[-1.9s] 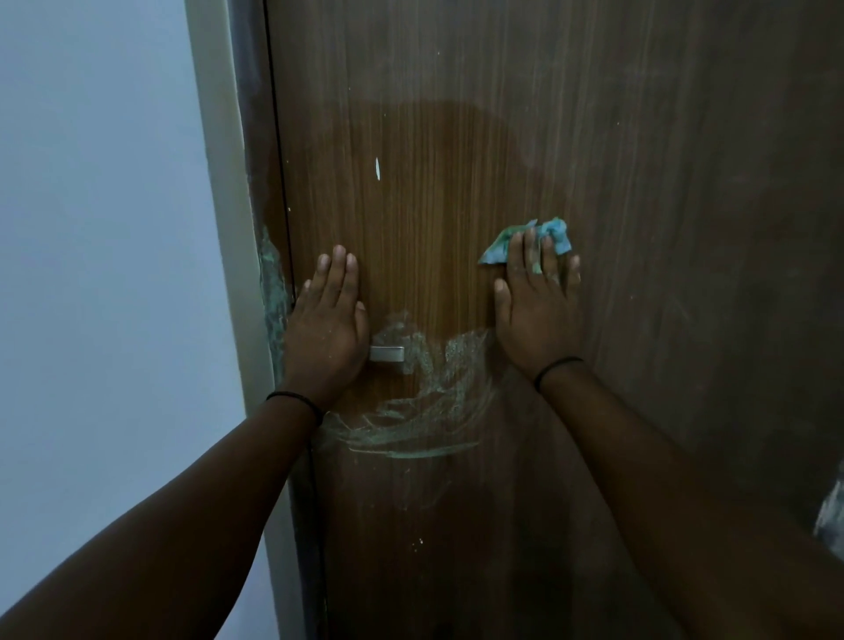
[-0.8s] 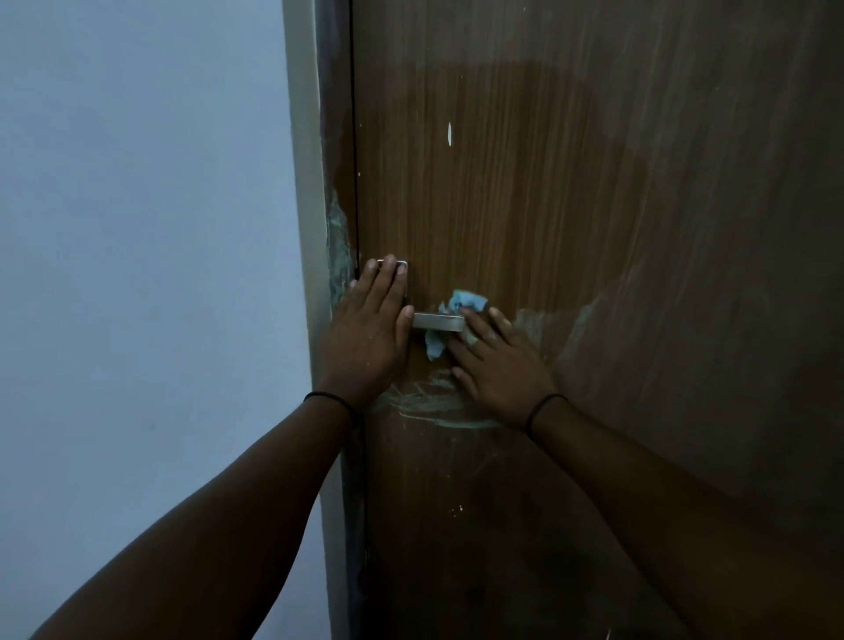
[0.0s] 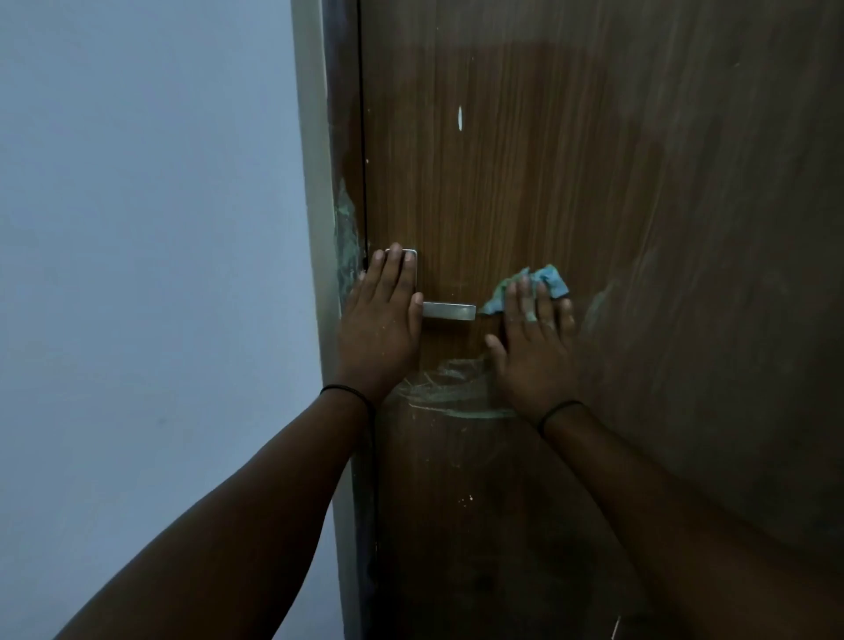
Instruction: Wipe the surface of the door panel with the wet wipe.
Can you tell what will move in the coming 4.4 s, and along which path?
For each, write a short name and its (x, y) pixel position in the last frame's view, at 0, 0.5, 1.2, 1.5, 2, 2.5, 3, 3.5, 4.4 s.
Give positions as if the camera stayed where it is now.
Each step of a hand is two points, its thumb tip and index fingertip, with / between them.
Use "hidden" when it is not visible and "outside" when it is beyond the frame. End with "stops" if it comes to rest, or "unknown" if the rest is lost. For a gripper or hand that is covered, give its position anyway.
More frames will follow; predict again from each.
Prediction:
blue-green wet wipe: (527, 286) (560, 280) (617, 294) (589, 300) (557, 311) (574, 352) (619, 351) (606, 319) (506, 363)
left hand: (414, 295)/(404, 255) (438, 288)/(430, 248) (490, 284)/(482, 237) (489, 284)/(482, 238) (484, 288)/(475, 243) (452, 340)/(442, 291) (452, 340)/(440, 291) (451, 344)/(439, 297) (416, 409)/(409, 363)
right hand: (494, 334)/(518, 285) (525, 322)/(554, 278) (581, 335)/(608, 291) (559, 342)/(582, 295) (540, 356)/(551, 309) (543, 392)/(567, 349) (575, 382)/(612, 347) (560, 353)/(599, 315) (471, 401)/(495, 357)

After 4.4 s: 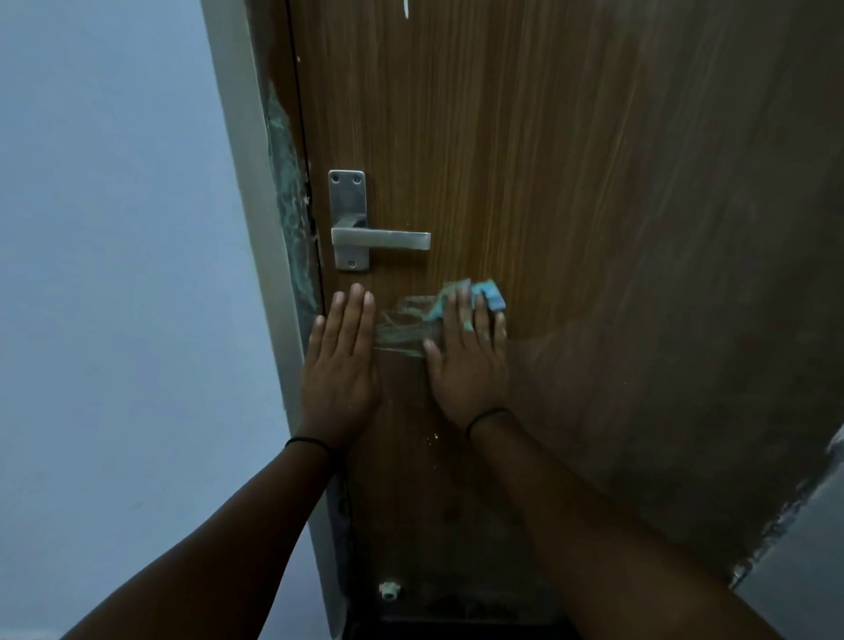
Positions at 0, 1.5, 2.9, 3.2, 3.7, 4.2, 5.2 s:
blue-green wet wipe: (468, 298) (456, 348) (388, 386) (473, 384) (383, 306) (341, 330) (332, 344)
left hand: (372, 348)/(364, 300) (368, 392)/(357, 410) (347, 412)/(341, 424) (375, 414)/(365, 430) (360, 413)/(354, 420) (353, 428)/(355, 428) (342, 438)/(339, 442)
right hand: (431, 339)/(457, 293) (438, 393)/(449, 346) (385, 432)/(382, 385) (475, 426)/(467, 383) (384, 353)/(377, 306) (352, 377)/(338, 330) (345, 387)/(325, 344)

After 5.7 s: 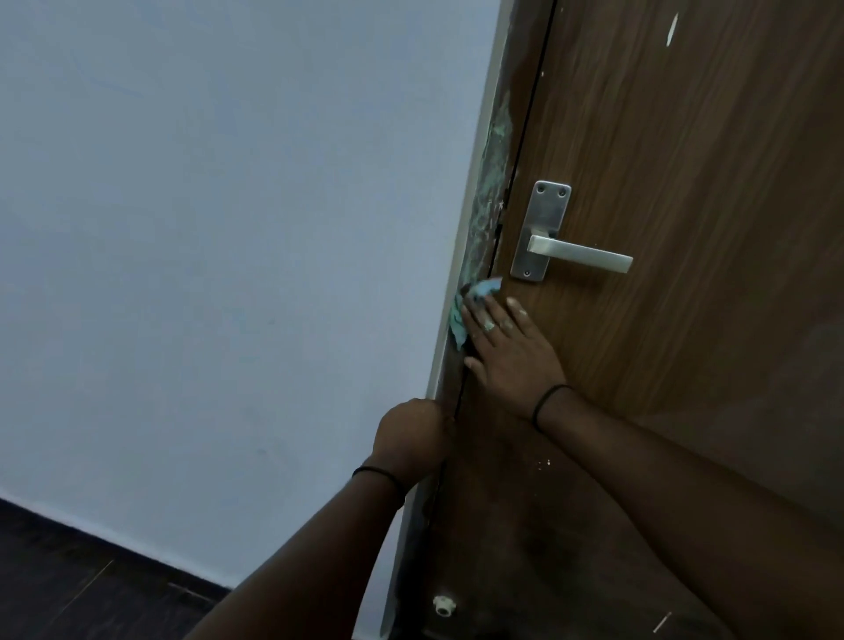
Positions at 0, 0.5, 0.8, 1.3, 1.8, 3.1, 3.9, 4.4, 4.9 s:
blue-green wet wipe: (472, 305) (464, 314) (463, 306) (464, 307) (468, 254) hidden (460, 307) (460, 365) (449, 337)
left hand: (445, 414)/(438, 427) (443, 413)/(440, 422) (438, 418)/(439, 424) (441, 417)/(439, 424) (442, 415)/(441, 416) (478, 425)/(472, 420) (440, 425)/(437, 432) (457, 436)/(454, 430) (456, 434)/(455, 431)
right hand: (468, 356)/(468, 305) (476, 310)/(475, 305) (481, 292)/(478, 291) (473, 296)/(467, 288) (493, 237)/(479, 234) (494, 235)/(480, 235) (479, 305)/(470, 298) (473, 379)/(464, 376) (467, 352)/(457, 338)

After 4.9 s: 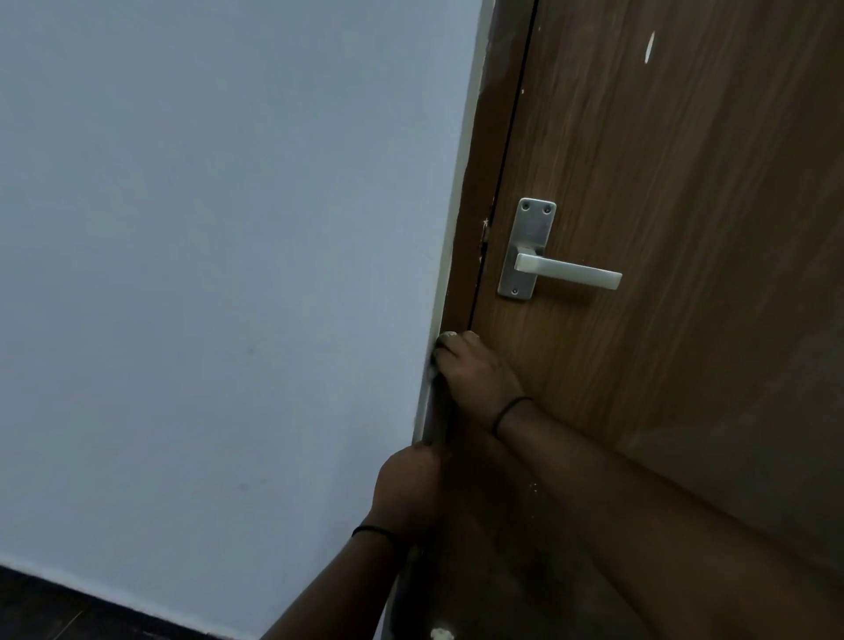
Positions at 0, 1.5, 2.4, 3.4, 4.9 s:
blue-green wet wipe: (437, 359) (436, 377) (558, 331) (489, 114) (557, 237)
left hand: (448, 461)/(446, 457) (430, 448)/(434, 448) (494, 367)/(492, 359) (525, 217)/(512, 180) (509, 255)/(506, 228)
right hand: (456, 374)/(444, 359) (450, 382)/(441, 377) (572, 340)/(559, 328) (501, 109)/(493, 111) (567, 232)/(559, 233)

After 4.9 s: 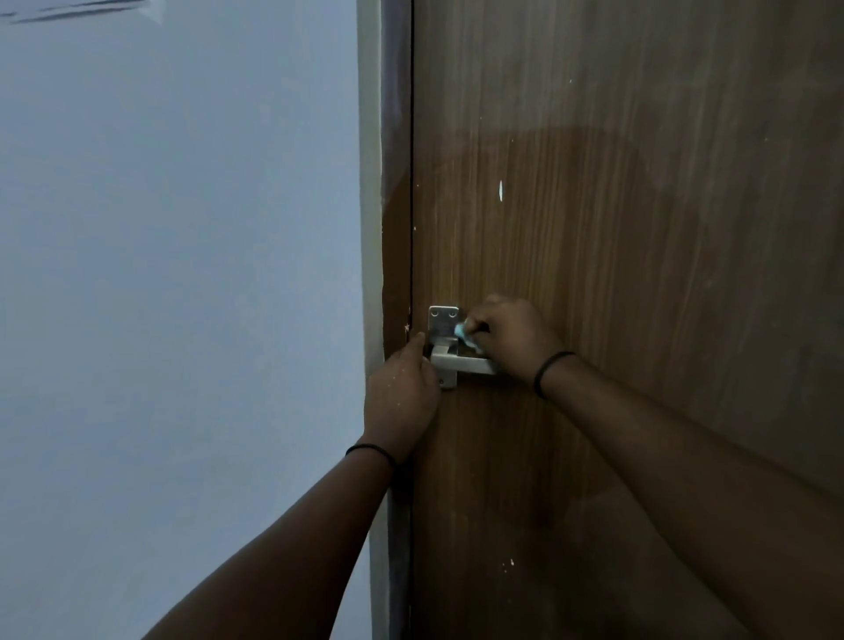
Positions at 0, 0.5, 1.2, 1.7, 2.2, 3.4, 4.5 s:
blue-green wet wipe: (464, 334) (463, 345) (488, 343) (463, 348) (449, 374) hidden (450, 391)
left hand: (424, 356)/(422, 331) (425, 365)/(431, 345) (420, 369)/(429, 354) (408, 360)/(421, 356) (407, 365)/(420, 359) (418, 457)/(429, 452) (412, 468)/(426, 467)
right hand: (471, 330)/(465, 330) (468, 335)/(461, 339) (495, 332)/(487, 329) (464, 365)/(479, 352) (460, 375)/(462, 377) (420, 349)/(416, 360) (458, 388)/(466, 380)

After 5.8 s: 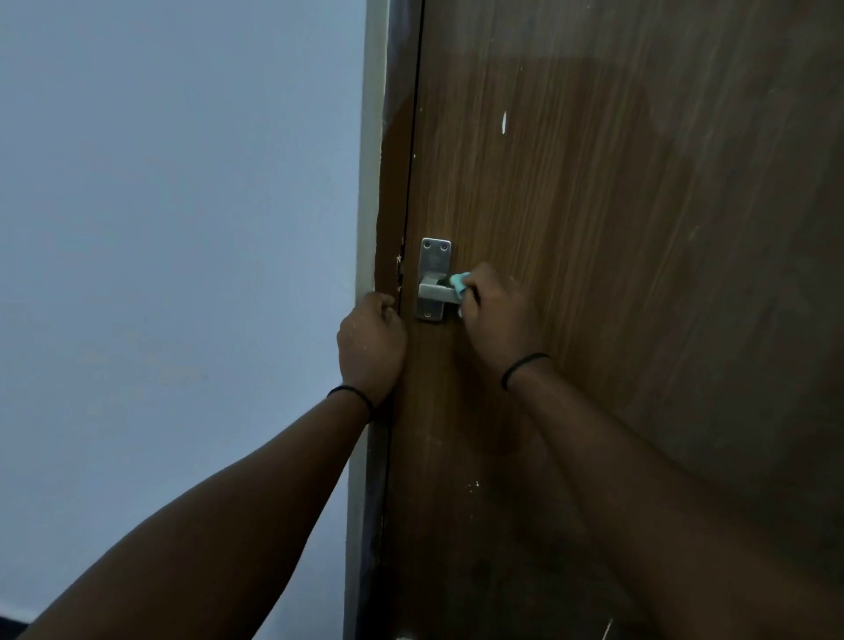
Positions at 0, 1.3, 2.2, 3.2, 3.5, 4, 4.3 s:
blue-green wet wipe: (460, 284) (453, 286) (501, 200) outside outside outside outside
left hand: (385, 308)/(390, 302) (401, 278)/(414, 290) (463, 226)/(456, 167) outside outside outside outside
right hand: (466, 285)/(465, 283) (459, 274)/(458, 288) (507, 206)/(510, 205) outside outside outside outside

